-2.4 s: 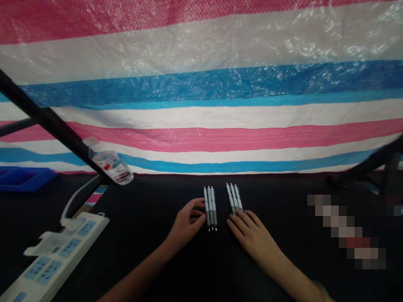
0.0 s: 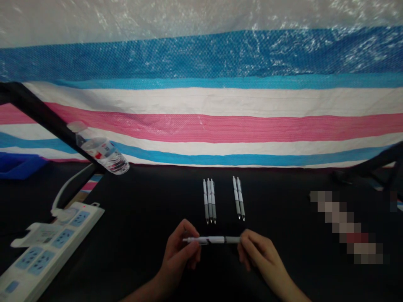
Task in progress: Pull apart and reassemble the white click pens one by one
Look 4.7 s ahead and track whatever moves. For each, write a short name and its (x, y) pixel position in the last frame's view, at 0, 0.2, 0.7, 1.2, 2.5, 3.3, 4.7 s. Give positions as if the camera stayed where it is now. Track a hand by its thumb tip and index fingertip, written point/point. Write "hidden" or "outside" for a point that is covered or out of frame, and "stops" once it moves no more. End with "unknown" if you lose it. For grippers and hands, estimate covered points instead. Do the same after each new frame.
white click pen with grey grip: (214, 240) (215, 241) (215, 237) (217, 231) (214, 242) (210, 238) (206, 240)
left hand: (198, 238)/(196, 241) (198, 238)/(196, 240) (195, 233)/(193, 236) (188, 227)/(186, 231) (203, 242)/(194, 244) (206, 233)/(206, 231) (206, 224)/(199, 208)
right hand: (240, 237)/(238, 253) (241, 236)/(241, 255) (241, 238)/(241, 241) (259, 233)/(256, 234) (237, 245)/(233, 246) (226, 255)/(227, 264) (228, 255)/(220, 254)

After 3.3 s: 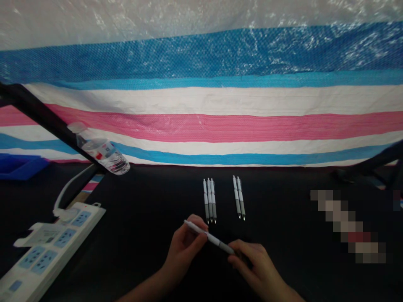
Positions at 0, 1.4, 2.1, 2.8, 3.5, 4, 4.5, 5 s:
white click pen with grey grip: (210, 237) (206, 239) (201, 220) (203, 202) stops
white click pen with grey grip: (237, 197) (237, 197) (237, 197) (237, 197) (236, 198) (251, 220) (217, 240) (222, 245)
left hand: (206, 233)/(206, 230) (206, 224)/(199, 208) (201, 207)/(196, 189) (203, 205)/(202, 188) (199, 218)/(200, 209) (200, 226)/(196, 211) (201, 232)/(201, 241) (199, 235)/(198, 248)
right hand: (226, 254)/(227, 263) (228, 255)/(220, 253) (228, 251)/(221, 251) (240, 234)/(229, 230) (234, 221)/(227, 220) (264, 221)/(268, 224) (239, 234)/(231, 244) (240, 250)/(233, 243)

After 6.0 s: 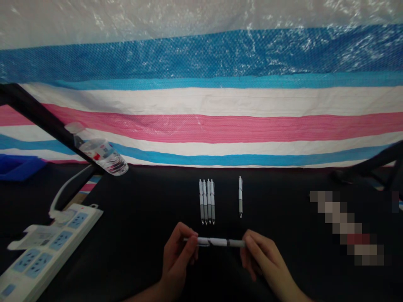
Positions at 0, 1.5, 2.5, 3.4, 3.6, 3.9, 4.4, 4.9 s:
white click pen with grey grip: (217, 242) (215, 239) (214, 241) (210, 235) (207, 231) (204, 232) (204, 231) (202, 229)
left hand: (193, 234)/(194, 243) (191, 230)/(191, 242) (192, 230)/(190, 242) (205, 231)/(206, 226) (204, 225)/(205, 211) (205, 222)/(199, 201) (206, 219)/(198, 201) (205, 218)/(197, 200)
right hand: (243, 236)/(242, 256) (240, 243)/(236, 240) (238, 244)/(236, 252) (229, 252)/(229, 264) (226, 256)/(220, 258) (227, 255)/(218, 247) stops

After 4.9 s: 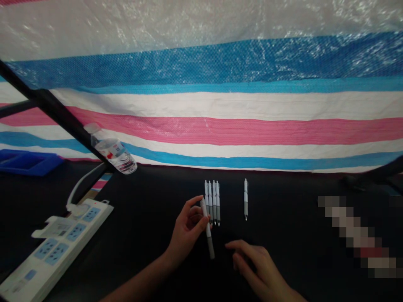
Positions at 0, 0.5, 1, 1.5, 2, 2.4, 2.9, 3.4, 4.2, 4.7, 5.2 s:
white click pen with grey grip: (208, 229) (203, 214) (204, 203) (205, 200) stops
white click pen with grey grip: (246, 200) (246, 200) (246, 200) (245, 212) (238, 243) (224, 243) (226, 244) (223, 240) (226, 239) (223, 234) (222, 231)
left hand: (210, 218)/(203, 200) (207, 203)/(202, 185) (201, 198)/(201, 188) (208, 231)/(214, 221) (217, 247)/(217, 230) (211, 235)/(208, 242) (212, 235)/(207, 245) (208, 233)/(205, 237) (206, 233)/(205, 238) (194, 226)/(195, 233) (191, 223)/(192, 230)
right hand: (232, 255)/(223, 251) (233, 252)/(225, 249) (251, 228)/(237, 212) (249, 230)/(237, 227) (253, 237)/(254, 243) (239, 244)/(235, 260) (242, 251)/(234, 246) (247, 240)/(244, 257) (250, 239)/(250, 256) (257, 237)/(255, 243) (265, 237)/(262, 240)

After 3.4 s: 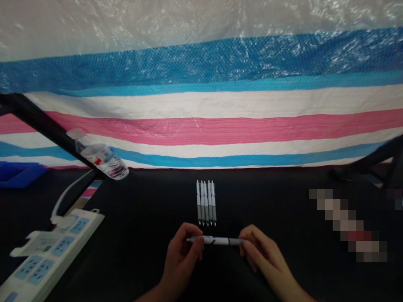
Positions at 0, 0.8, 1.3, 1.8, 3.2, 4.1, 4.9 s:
white click pen with grey grip: (218, 241) (220, 240) (217, 235) (217, 232) (214, 243) (214, 238) (203, 237)
left hand: (204, 235)/(201, 239) (202, 235)/(201, 240) (189, 229)/(191, 236) (186, 226)/(187, 233) (197, 233)/(196, 240) (207, 236)/(203, 227) (206, 226)/(198, 206)
right hand: (243, 238)/(241, 256) (245, 237)/(246, 253) (252, 235)/(251, 240) (259, 233)/(257, 236) (240, 243)/(237, 256) (234, 249)/(238, 276) (227, 257)/(217, 256)

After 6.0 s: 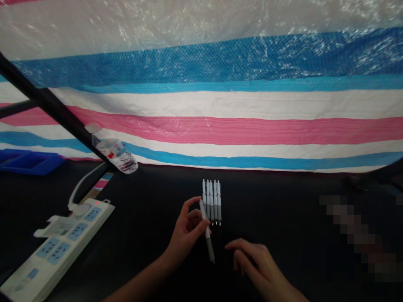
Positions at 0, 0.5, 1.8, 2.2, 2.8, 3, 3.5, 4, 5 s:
white click pen with grey grip: (208, 202) (208, 202) (202, 202) (211, 207) (215, 205) (215, 205) (216, 204) (217, 203) (218, 202)
white click pen with grey grip: (204, 196) (204, 196) (205, 203) (214, 208) (219, 206) (219, 205) (219, 204) (221, 203) (222, 203)
white click pen with grey grip: (207, 232) (205, 224) (201, 201) (210, 207) (215, 205) (215, 205) (215, 204) (217, 203) (218, 202)
white click pen with grey grip: (212, 202) (212, 202) (213, 202) (221, 207) (226, 206) (226, 206) (227, 205) stops
white click pen with grey grip: (215, 202) (215, 202) (216, 203) (226, 207) (230, 206) (230, 206) (231, 205) stops
white click pen with grey grip: (219, 203) (219, 203) (220, 203) (230, 207) (234, 206) (234, 205) (235, 205) stops
left hand: (210, 220)/(202, 200) (207, 214)/(198, 193) (203, 222)/(210, 200) (213, 231)/(221, 212) (218, 229)/(225, 213) (218, 227)/(224, 215) (218, 226)/(225, 217) (216, 224)/(225, 216) (211, 216)/(222, 210)
right hand: (232, 250)/(224, 252) (232, 244)/(222, 249) (224, 226)/(214, 205) (229, 233)/(220, 211) (232, 229)/(224, 213) (232, 228)/(224, 213) (231, 227)/(224, 213) (233, 226)/(226, 211) (242, 219)/(233, 207)

